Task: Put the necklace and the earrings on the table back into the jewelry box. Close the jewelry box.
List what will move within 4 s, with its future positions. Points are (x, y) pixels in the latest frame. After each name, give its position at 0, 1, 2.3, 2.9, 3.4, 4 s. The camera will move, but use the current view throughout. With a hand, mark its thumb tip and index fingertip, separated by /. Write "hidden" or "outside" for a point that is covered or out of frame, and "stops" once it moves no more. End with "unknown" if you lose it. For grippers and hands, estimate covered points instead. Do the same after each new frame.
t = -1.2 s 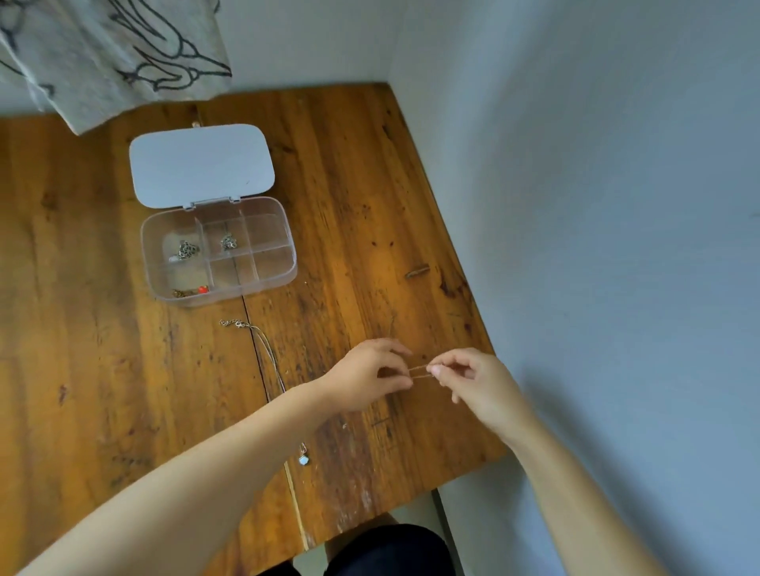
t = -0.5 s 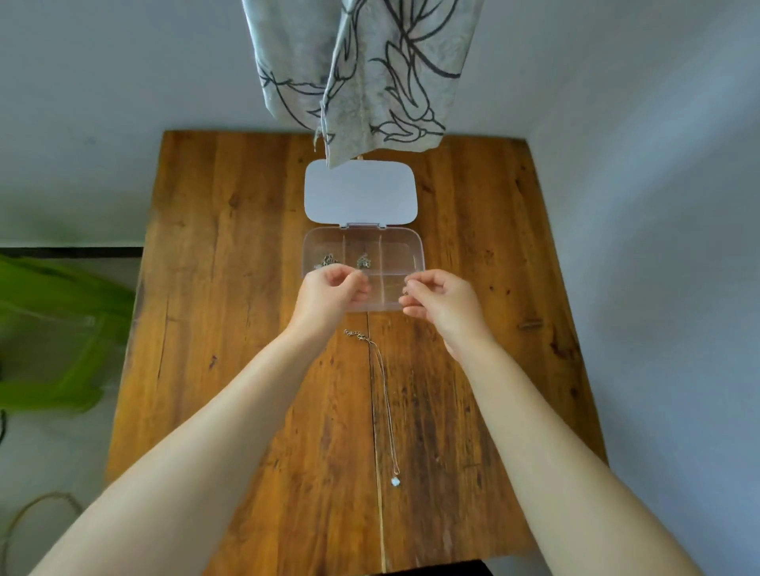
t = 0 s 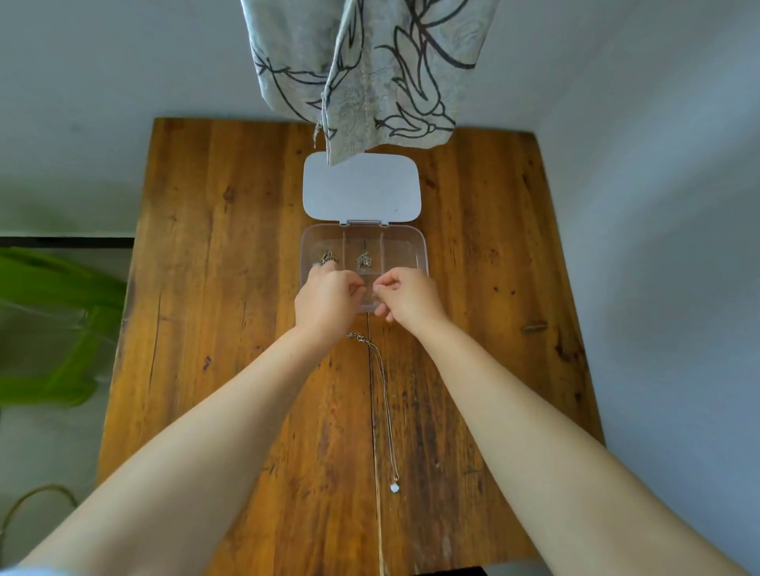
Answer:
necklace with white pendant: (387, 401) (387, 409) (542, 386) (551, 378) (538, 413) (538, 413)
left hand: (359, 281)/(361, 283) (356, 342)/(354, 346) (536, 298)/(541, 307) (526, 316)/(532, 318) (290, 333)/(281, 319) (292, 333)/(281, 313)
right hand: (380, 281)/(374, 286) (391, 474)/(398, 471) (549, 466)/(545, 461) (563, 424)/(556, 421) (421, 193)/(432, 184) (422, 202)/(416, 190)

